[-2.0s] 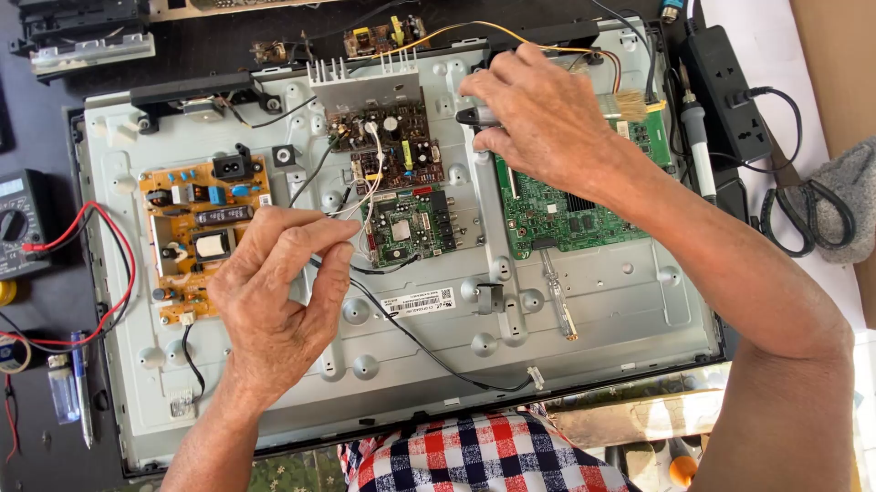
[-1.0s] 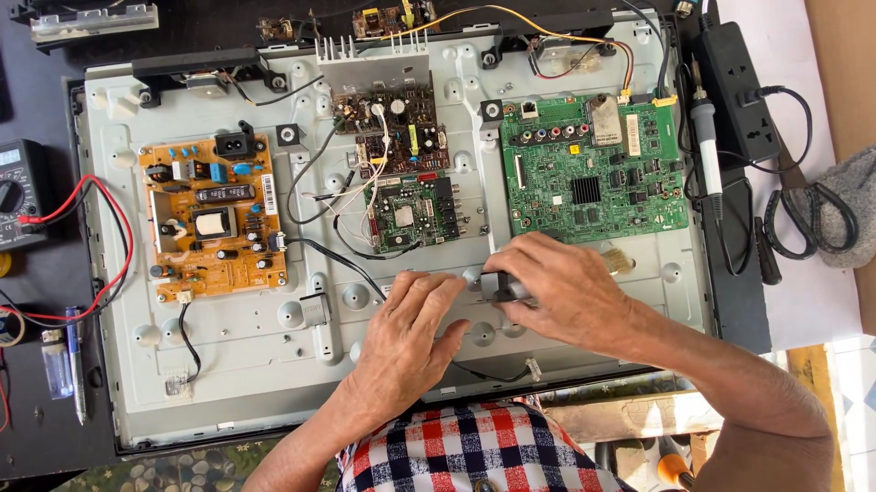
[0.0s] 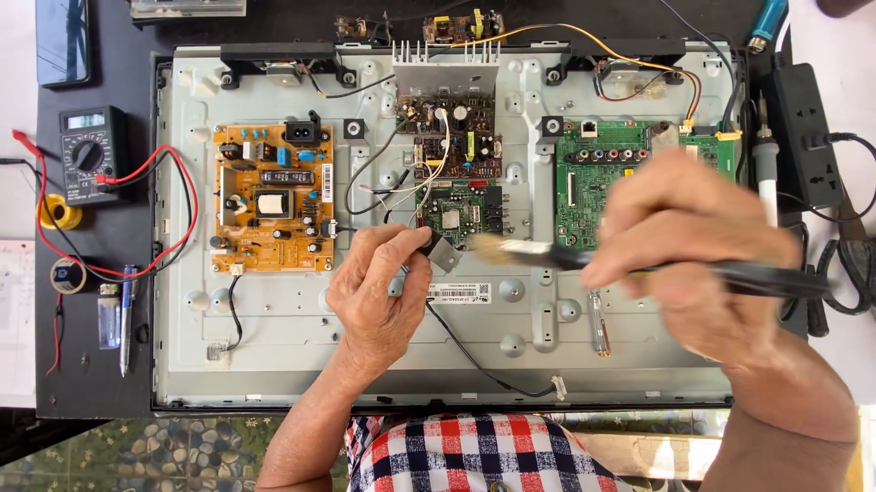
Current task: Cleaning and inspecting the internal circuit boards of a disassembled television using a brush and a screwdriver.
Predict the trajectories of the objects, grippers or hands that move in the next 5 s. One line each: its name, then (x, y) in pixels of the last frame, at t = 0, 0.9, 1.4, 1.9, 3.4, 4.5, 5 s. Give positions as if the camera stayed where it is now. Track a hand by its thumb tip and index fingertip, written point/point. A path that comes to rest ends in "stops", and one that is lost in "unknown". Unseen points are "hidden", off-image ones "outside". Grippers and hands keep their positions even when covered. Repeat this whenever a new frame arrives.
black-handled paintbrush: (637, 267) (535, 283) (581, 264) (554, 242) (593, 288) (603, 259) (597, 262)
small metal bracket with black pad: (441, 251) (429, 242) (438, 244) (430, 243) (550, 297) (562, 272) (558, 271)
left hand: (406, 240)/(424, 234) (417, 244)/(426, 217) (445, 268)/(435, 221) (427, 258)/(429, 218) (551, 310)/(549, 268) (501, 282)/(509, 277) (504, 284)/(511, 283)
right hand: (670, 268)/(585, 279) (505, 301)/(501, 285) (558, 281)/(545, 264) (542, 231)/(531, 249) (544, 307)/(546, 264) (551, 256)/(549, 254) (554, 252)/(555, 253)

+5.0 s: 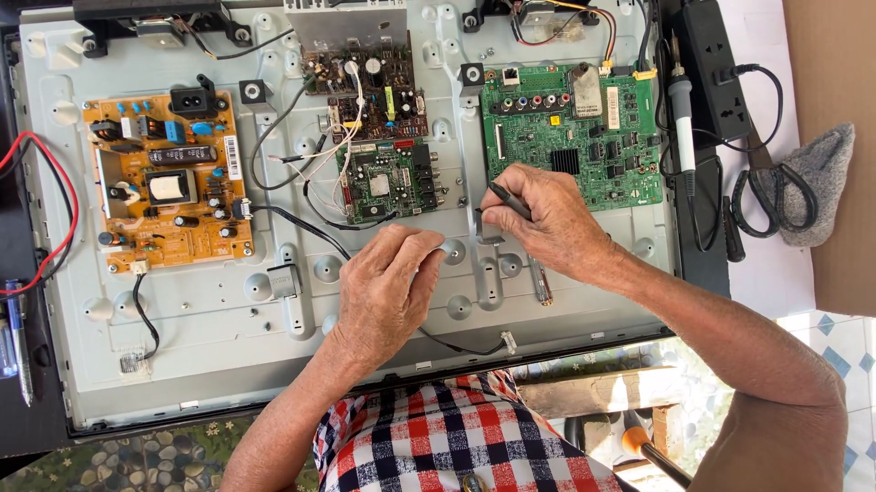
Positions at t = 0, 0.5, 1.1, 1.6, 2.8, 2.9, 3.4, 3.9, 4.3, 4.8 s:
black-handled paintbrush: (528, 213) (556, 240) (551, 239) (557, 222) (547, 240) (546, 234) (546, 239) (557, 260) (554, 275) (521, 253)
small metal bracket with black pad: (489, 225) (479, 245) (485, 242) (491, 239) (502, 256) (499, 253) (500, 260) (493, 268) (486, 275) (475, 286)
left hand: (434, 246)/(442, 244) (458, 251)/(460, 248) (419, 262)/(425, 257) (413, 263)/(411, 257) (402, 272)/(402, 262) (401, 273)/(403, 266) (377, 270)/(371, 260) (330, 271)/(327, 263) (296, 279)/(290, 272) (283, 308)/(247, 274)
right hand: (485, 208)/(486, 209) (497, 242)/(489, 232) (509, 256)/(491, 243) (529, 229)/(481, 214) (499, 246)/(482, 240) (501, 242)/(488, 232) (501, 249)/(483, 247) (489, 302)/(489, 270) (510, 277)/(496, 280) (502, 279)/(439, 259)

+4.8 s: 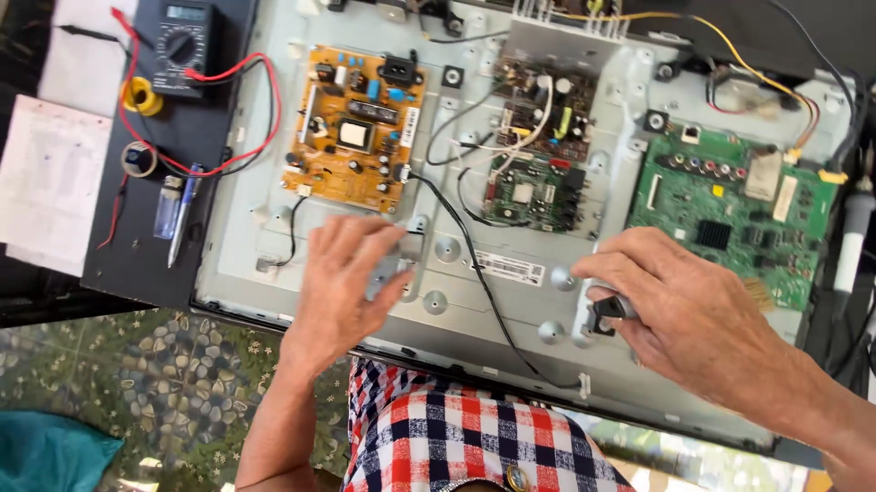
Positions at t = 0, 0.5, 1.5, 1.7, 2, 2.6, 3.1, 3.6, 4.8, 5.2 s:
black-handled paintbrush: (664, 302) (586, 268) (524, 64) (561, 19) (548, 38) (518, 45) (468, 59) (497, 45) outside (551, 15)
small metal bracket with black pad: (408, 247) (408, 244) (401, 118) (408, 116) (398, 114) (381, 91) (381, 86) (376, 77) (384, 65) (386, 51)
left hand: (415, 271)/(400, 232) (413, 254)/(411, 226) (404, 140)/(404, 58) (387, 131)/(394, 70) (377, 119)/(396, 79) (396, 102)/(371, 58) (373, 89)/(376, 46) (358, 83)/(363, 54) (382, 82)/(387, 79) (392, 79)/(384, 79)
right hand: (627, 320)/(580, 279) (523, 252)/(496, 244) (490, 63)/(498, 76) outside/(528, 13) (540, 16)/(527, 27) (496, 18)/(493, 45) (425, 45)/(441, 60) (471, 32)/(481, 54) outside outside

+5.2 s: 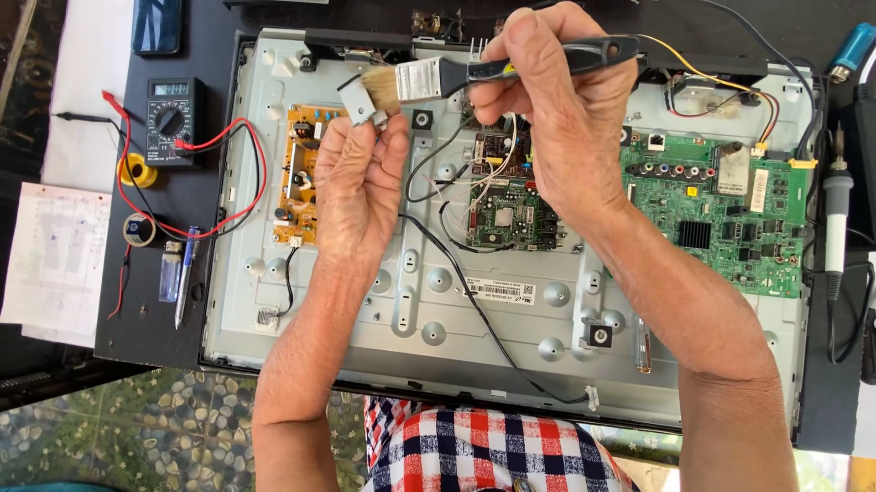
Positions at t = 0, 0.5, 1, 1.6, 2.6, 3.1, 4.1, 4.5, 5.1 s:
black-handled paintbrush: (495, 71) (524, 77) (583, 83) (475, 178) (475, 245) (477, 255) (494, 246) (488, 243) (516, 243)
small metal bracket with black pad: (360, 101) (388, 126) (387, 103) (421, 185) (422, 252) (423, 279) (413, 282) (409, 285) (398, 287)
left hand: (366, 129)/(359, 129) (389, 115)/(377, 131) (386, 112)/(372, 137) (415, 198)/(402, 203) (413, 265)/(402, 249) (429, 295)/(400, 279) (423, 292)/(412, 285) (414, 297)/(409, 288) (397, 309)/(393, 308)
right hand: (519, 26)/(506, 55) (526, 35)/(512, 57) (520, 30)/(550, 90) (424, 198)/(411, 164) (424, 260)/(411, 236) (434, 275)/(416, 261) (419, 267)/(418, 259) (414, 267)/(429, 262) (443, 270)/(443, 259)

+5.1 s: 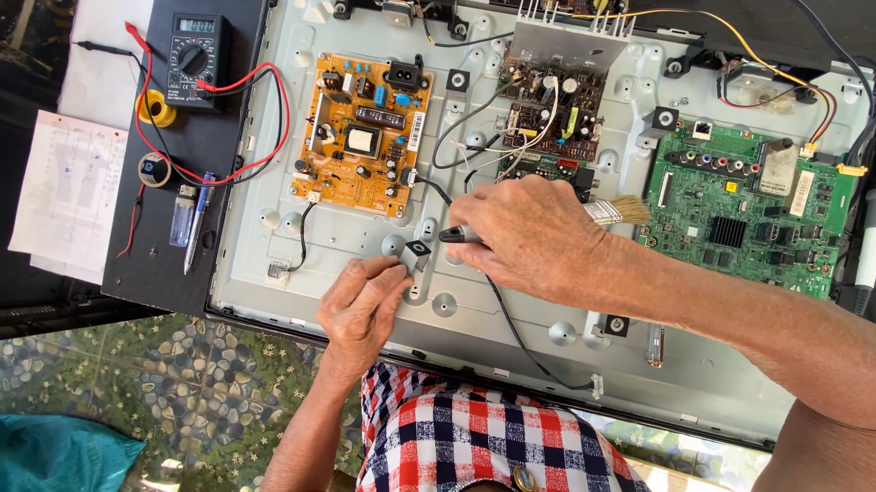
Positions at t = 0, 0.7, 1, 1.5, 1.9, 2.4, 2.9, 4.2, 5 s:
black-handled paintbrush: (543, 221) (544, 230) (541, 238) (558, 242) (666, 257) hidden hidden outside outside
small metal bracket with black pad: (415, 256) (417, 259) (412, 276) stops
left hand: (412, 277)/(409, 275) (411, 288)/(420, 286) (406, 302)/(418, 294) (413, 287)/(421, 275) (430, 293)/(417, 266) (387, 296)/(375, 282) (380, 273)/(384, 274) (411, 308)/(405, 294) (365, 303)/(374, 284)
right hand: (464, 241)/(465, 230) (460, 254)/(466, 241) (457, 266)/(463, 249) (471, 265)/(471, 247) (600, 264)/(599, 231) (791, 278)/(781, 251) (773, 279)/(765, 265) outside outside

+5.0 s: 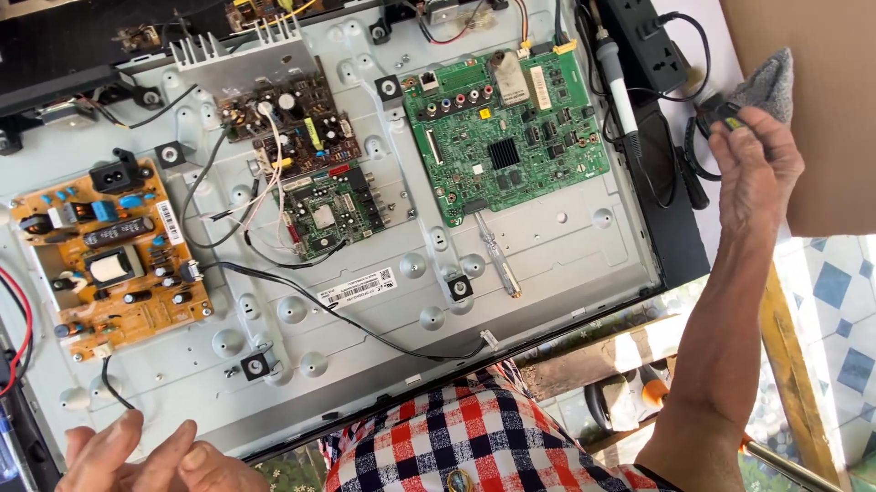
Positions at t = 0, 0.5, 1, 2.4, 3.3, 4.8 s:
black-handled paintbrush: (728, 120) (677, 159) (677, 159) hidden hidden hidden
clear-handled screwdriver: (497, 256) (497, 256) (497, 256) (554, 247) (555, 237) (555, 252)
left hand: (177, 451)/(188, 419) (193, 457)/(194, 433) outside/(190, 469) outside outside outside
right hand: (737, 130)/(742, 118) (726, 150)/(732, 136) (506, 275)/(487, 280) (526, 270)/(516, 267) (545, 254)/(520, 253) (548, 254)/(515, 250)

